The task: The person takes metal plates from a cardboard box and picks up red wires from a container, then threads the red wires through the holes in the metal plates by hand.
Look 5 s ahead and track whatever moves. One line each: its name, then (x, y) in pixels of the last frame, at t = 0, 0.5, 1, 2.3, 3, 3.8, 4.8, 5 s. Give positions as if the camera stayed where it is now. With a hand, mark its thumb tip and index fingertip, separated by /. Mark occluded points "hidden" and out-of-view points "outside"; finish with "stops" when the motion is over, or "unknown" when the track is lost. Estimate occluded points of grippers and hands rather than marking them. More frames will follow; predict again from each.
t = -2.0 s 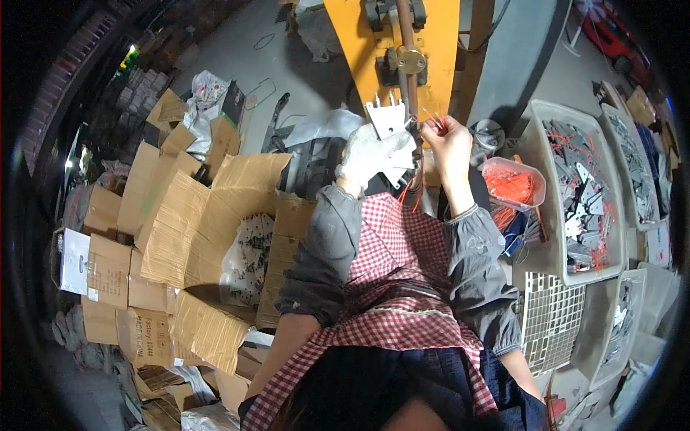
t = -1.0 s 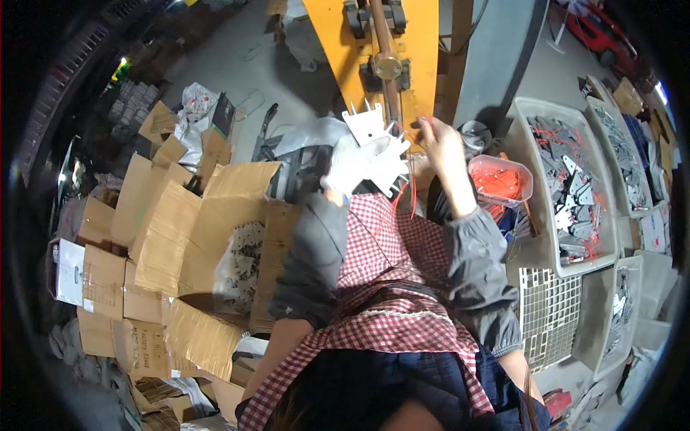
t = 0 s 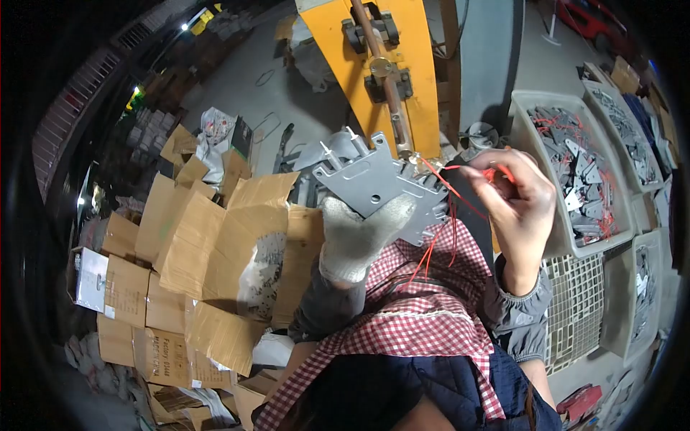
stack of grey metal plates: (379, 190) (391, 180) (387, 169) (378, 148) (380, 146) (380, 146) (386, 145) (386, 148)
small bunch of red wires: (496, 172) (502, 163) (474, 120) (419, 119) stops
left hand: (406, 198)/(398, 175) (415, 193)/(412, 178) (392, 168)/(386, 146) (378, 145)/(374, 137) (381, 137)/(373, 124) (382, 136)/(377, 129) (387, 141)/(381, 130) (388, 145)/(381, 132)
right hand: (475, 174)/(480, 164) (489, 163)/(489, 156) (448, 127)/(450, 125) (414, 121)/(416, 120) (410, 120)/(413, 116) (406, 123)/(410, 123) (414, 120)/(417, 117) (408, 120)/(412, 121)

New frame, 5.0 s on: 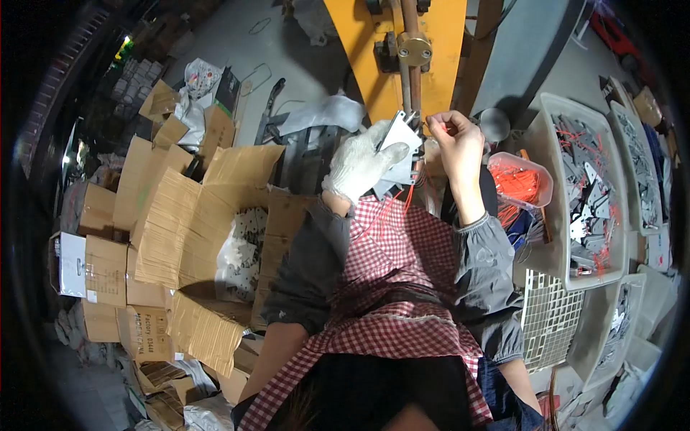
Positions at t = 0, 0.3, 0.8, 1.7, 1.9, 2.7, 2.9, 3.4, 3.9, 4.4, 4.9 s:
stack of grey metal plates: (397, 151) (396, 151) (394, 160) (402, 150) (402, 150) (590, 175) hidden hidden hidden hidden hidden
small bunch of red wires: (443, 126) (437, 128) (442, 131) (463, 133) (459, 134) (568, 194) (579, 154) (538, 145) (483, 146) (393, 185) (359, 193)
left hand: (401, 150)/(393, 127) (402, 149)/(393, 127) (398, 144)/(402, 135) (401, 148)/(400, 133) (400, 149)/(399, 135) (542, 202)/(530, 162) (521, 194)/(514, 174) (526, 171)/(518, 186) (466, 171)/(469, 189) (190, 250)/(193, 246) (252, 260)/(248, 254)
right hand: (432, 121)/(436, 121) (427, 125)/(431, 125) (430, 127)/(437, 125) (447, 131)/(451, 129) (444, 131)/(445, 132) (584, 177)/(580, 178) (588, 142)/(580, 143) (546, 143)/(530, 137) (476, 151)/(451, 161) (385, 159)/(378, 164) (356, 201)/(354, 206)

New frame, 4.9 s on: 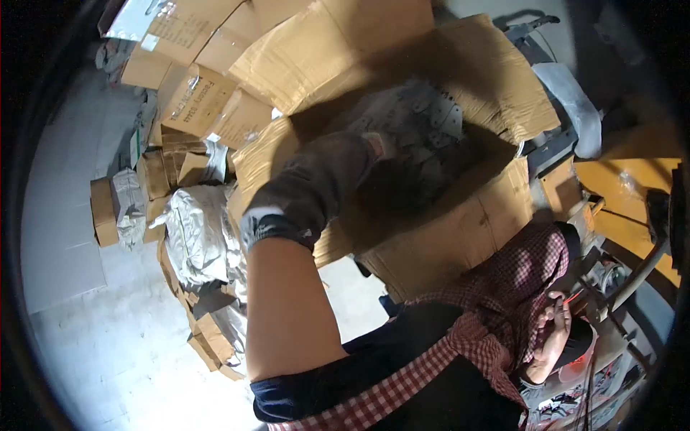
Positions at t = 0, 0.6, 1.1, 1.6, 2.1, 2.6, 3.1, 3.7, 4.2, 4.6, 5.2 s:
stack of grey metal plates: hidden hidden (409, 94) (570, 312) (602, 346) (624, 350) (626, 342) (625, 331) (618, 332) (620, 333) (618, 347)
small bunch of red wires: (567, 301) (562, 312) (567, 322) (587, 325) (618, 350) (615, 350) (615, 355) (617, 359) (614, 352) stops
left hand: (403, 149)/(402, 134) (445, 95)/(437, 84) (419, 88)/(404, 88) (575, 307)/(597, 291) (591, 354)/(605, 345) (611, 363)/(625, 357) (612, 357)/(626, 346) (620, 341)/(632, 322) (606, 343)/(624, 333) (607, 347)/(626, 336) (611, 355)/(623, 348)
right hand: (560, 301)/(554, 295) (555, 310)/(549, 307) (561, 316)/(554, 312) (571, 316)/(584, 314) (612, 356)/(616, 346) (617, 344)/(618, 341) (616, 350)/(618, 347) (617, 364)/(619, 354) (620, 353)/(622, 347) (619, 344)/(616, 344) (615, 350)/(613, 349)

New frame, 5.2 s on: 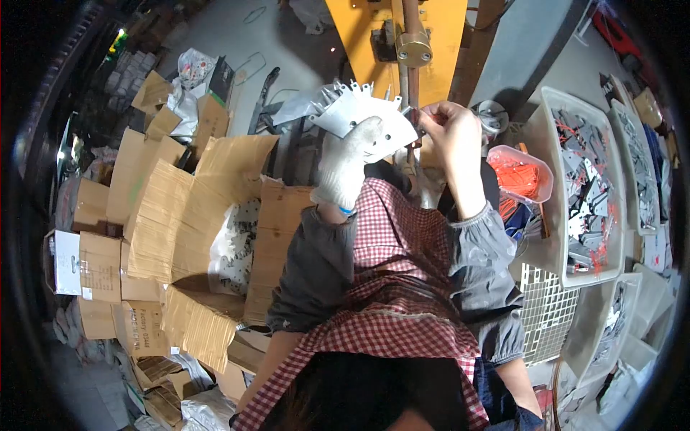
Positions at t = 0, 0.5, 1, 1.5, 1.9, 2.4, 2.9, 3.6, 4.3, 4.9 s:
stack of grey metal plates: (367, 121) (387, 147) (396, 242) (408, 263) (407, 264) (410, 261) (414, 259) (415, 259) (414, 258) (424, 241)
large bunch of red wires: hidden hidden hidden hidden hidden hidden hidden (506, 175) (508, 171) (531, 172)
left hand: (376, 129)/(379, 110) (403, 165)/(400, 148) (418, 255)/(425, 228) (427, 256)/(430, 229) (430, 251)/(426, 226) (436, 247)/(431, 222) (435, 249)/(436, 223) (436, 245)/(436, 224) (434, 249)/(435, 223) (459, 219)/(454, 187)
right hand: (420, 118)/(427, 121) (425, 165)/(420, 160) (553, 158)/(549, 159) (491, 156)/(495, 174) (496, 151)/(490, 167) (480, 174)/(479, 180) (525, 186)/(522, 185) (500, 172)/(492, 166) (504, 167)/(500, 165) (534, 171)/(531, 165)

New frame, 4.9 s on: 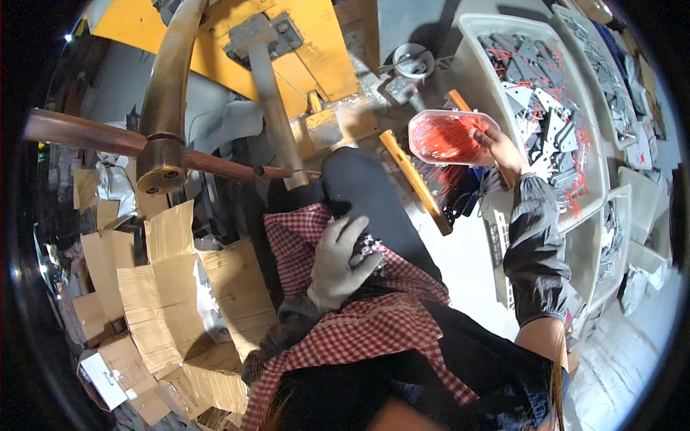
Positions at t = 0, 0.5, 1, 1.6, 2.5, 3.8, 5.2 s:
stack of grey metal plates: (367, 252) (365, 256) (364, 259) (364, 259) (364, 259) (364, 259) (257, 249)
large bunch of red wires: (470, 135) (486, 164) (427, 269) (373, 332) (339, 335) (332, 319) (310, 293)
left hand: (378, 253)/(363, 218) (444, 163)/(467, 152) (318, 202)/(359, 187) (217, 302)/(243, 273) (277, 326)/(299, 312) (234, 338)/(210, 322) (237, 294)/(261, 264)
right hand: (474, 133)/(469, 123) (479, 171)/(466, 166) (431, 277)/(447, 303) (369, 336)/(383, 353) (321, 337)/(306, 330) (328, 316)/(310, 308) (301, 300)/(286, 299)

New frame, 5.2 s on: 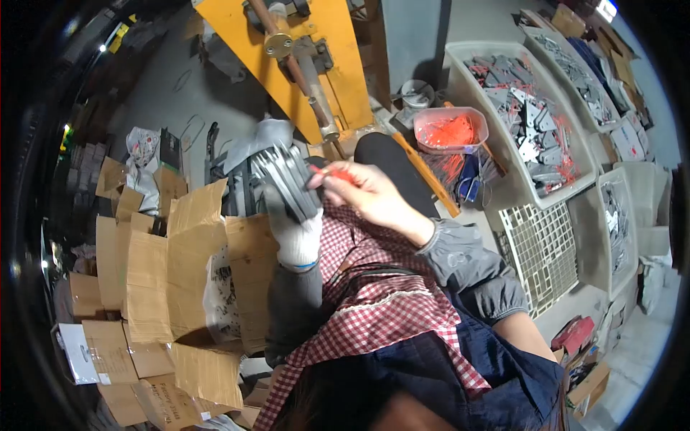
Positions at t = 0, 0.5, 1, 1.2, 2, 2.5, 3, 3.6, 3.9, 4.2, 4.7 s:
stack of grey metal plates: (288, 181) (248, 157) (258, 132) (259, 133) (258, 135) (271, 137) (269, 137) (262, 139) (274, 130) stops
large bunch of red wires: (336, 176) (353, 108) (344, 108) (343, 110) (390, 83) (346, 107) (337, 110) (405, 106) (345, 105) (339, 106) (338, 107)
left hand: (267, 191)/(295, 170) (270, 166)/(257, 150) (285, 141)/(264, 126) (286, 145)/(265, 130) (277, 144)/(263, 129) (291, 148)/(270, 130) (292, 145)/(272, 130) (275, 142)/(264, 123) (291, 135)/(279, 116) stops
right hand: (328, 180)/(314, 185) (338, 111)/(336, 108) (323, 113)/(332, 109) (324, 118)/(335, 114) (379, 88)/(376, 81) (329, 110)/(337, 110) (320, 115)/(327, 112) (385, 106)/(386, 103) (335, 106)/(343, 102) (319, 109)/(329, 111) (320, 111)/(329, 112)

